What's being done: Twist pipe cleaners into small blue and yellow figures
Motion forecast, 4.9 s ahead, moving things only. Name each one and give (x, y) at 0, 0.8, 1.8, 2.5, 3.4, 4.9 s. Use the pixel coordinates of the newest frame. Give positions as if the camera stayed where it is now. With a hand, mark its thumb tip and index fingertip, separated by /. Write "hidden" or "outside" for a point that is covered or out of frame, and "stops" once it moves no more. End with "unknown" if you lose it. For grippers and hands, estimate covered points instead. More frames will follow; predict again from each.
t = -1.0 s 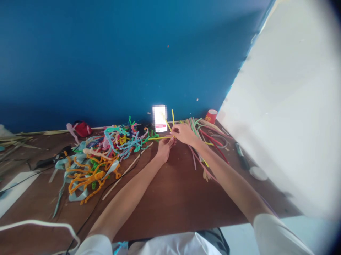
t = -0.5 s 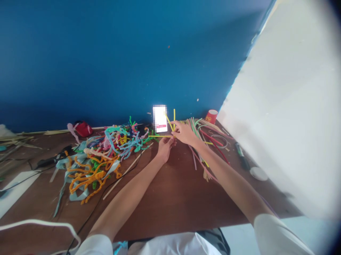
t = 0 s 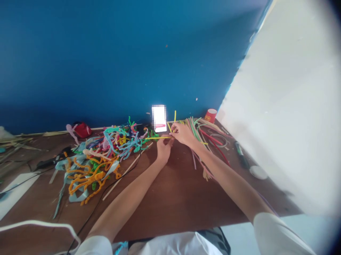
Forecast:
twisted yellow pipe cleaner figure: (172, 135) (169, 135) (171, 132) (171, 132) (170, 128) (165, 126)
left hand: (174, 138)/(173, 138) (169, 138)/(170, 137) (171, 135)/(171, 135) (172, 134)/(171, 134) (170, 130)/(170, 132) (165, 126)/(167, 128)
right hand: (171, 134)/(172, 132) (174, 135)/(167, 135) (175, 133)/(168, 133) (174, 130)/(167, 125) (174, 128)/(168, 120) (170, 129)/(168, 130)

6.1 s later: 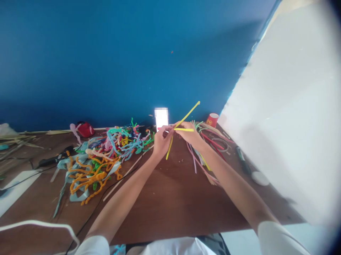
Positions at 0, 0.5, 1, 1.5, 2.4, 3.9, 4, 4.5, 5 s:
twisted yellow pipe cleaner figure: (174, 129) (173, 130) (173, 128) (172, 130) (172, 130) (168, 134) (169, 133) (171, 127) (172, 132)
left hand: (174, 130)/(174, 131) (179, 133)/(174, 130) (172, 129)/(173, 129) (171, 131)/(173, 131) (174, 132)/(172, 131) (171, 131)/(169, 136) (172, 131)/(171, 136) (172, 127)/(173, 131) (171, 133)/(171, 134)
right hand: (176, 130)/(171, 128) (175, 130)/(171, 128) (174, 129)/(168, 130) (172, 129)/(173, 131) (172, 129)/(172, 132) (171, 133)/(168, 137) (171, 133)/(169, 137) (174, 126)/(174, 128) (172, 133)/(172, 134)

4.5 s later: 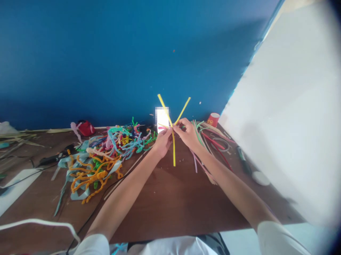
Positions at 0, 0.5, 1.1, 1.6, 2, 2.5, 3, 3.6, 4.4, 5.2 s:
left hand: (173, 127)/(175, 130) (172, 132)/(172, 133) (176, 133)/(174, 135) (173, 129)/(172, 131) (172, 128)/(173, 131) (174, 128)/(173, 130) (160, 125)/(161, 125) (180, 139)/(178, 121) (172, 137)/(175, 130) (177, 132)/(177, 134)
right hand: (175, 126)/(176, 127) (173, 132)/(173, 134) (179, 133)/(175, 134) (178, 129)/(173, 130) (176, 128)/(174, 129) (177, 128)/(171, 128) (179, 126)/(177, 127) (180, 134)/(175, 134) (177, 132)/(174, 135) (182, 125)/(177, 125)

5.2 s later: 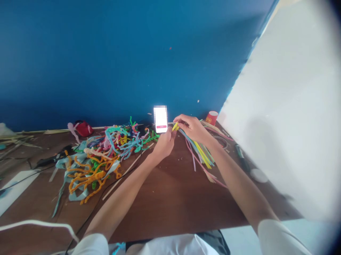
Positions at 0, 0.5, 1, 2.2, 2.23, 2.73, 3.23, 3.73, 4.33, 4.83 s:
twisted yellow pipe cleaner figure: (174, 128) (174, 128) (174, 128) (167, 129) (167, 129) (170, 128) (168, 125) (169, 126) stops
single yellow pipe cleaner: hidden hidden hidden (195, 139) (195, 139) (195, 129) (178, 127) (178, 128) (177, 131) (177, 131)
left hand: (174, 131)/(174, 133) (173, 126)/(170, 138) (174, 128)/(173, 137) (168, 134)/(164, 138) (168, 135)/(164, 138) (170, 135)/(168, 139) (169, 130)/(171, 133) (169, 132)/(172, 134) (168, 125)/(170, 135) (168, 127)/(165, 136)
right hand: (179, 124)/(174, 124) (175, 128)/(171, 126) (177, 126)/(177, 128) (191, 135)/(191, 133) (191, 135)/(191, 133) (192, 121)/(190, 116) (179, 125)/(179, 131) (179, 127)/(173, 129) (175, 131)/(174, 135) (176, 132)/(175, 135)

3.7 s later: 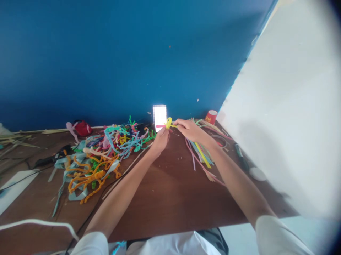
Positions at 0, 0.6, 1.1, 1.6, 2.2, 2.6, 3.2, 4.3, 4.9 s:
twisted yellow pipe cleaner figure: (168, 125) (170, 124) (171, 125) (170, 125) (171, 125) (173, 127) (176, 136) (176, 135) (174, 125)
left hand: (169, 131)/(171, 133) (167, 125)/(170, 134) (168, 126)/(165, 135) (168, 123)/(168, 135) (169, 127)/(165, 135) (170, 128)/(165, 137) (173, 134)/(169, 140) (175, 134)/(171, 141) (173, 127)/(171, 134)
right hand: (179, 126)/(173, 128) (174, 130)/(174, 134) (176, 131)/(175, 134) (176, 131)/(171, 133) (175, 133)/(172, 135) (175, 132)/(173, 134) (176, 130)/(179, 134) (176, 130)/(177, 135) (175, 133)/(180, 137)

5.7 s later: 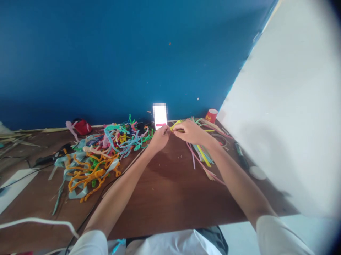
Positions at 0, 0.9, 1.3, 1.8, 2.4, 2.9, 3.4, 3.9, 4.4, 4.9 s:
twisted yellow pipe cleaner figure: (174, 127) (175, 135) (173, 123) (181, 137) (174, 126) (180, 133) (175, 133) (179, 132) (180, 137) (174, 127)
left hand: (169, 131)/(169, 135) (173, 136)/(171, 141) (171, 127)/(170, 133) (178, 137)/(171, 143) (173, 131)/(171, 135) (177, 134)/(170, 140) (173, 135)/(169, 140) (175, 134)/(169, 139) (178, 139)/(171, 143) (173, 130)/(170, 136)
right hand: (175, 132)/(176, 138) (175, 131)/(176, 136) (175, 129)/(172, 130) (178, 135)/(182, 134) (176, 133)/(173, 136) (179, 134)/(182, 134) (176, 132)/(178, 135) (178, 136)/(182, 138) (177, 131)/(179, 134) (178, 133)/(179, 139)

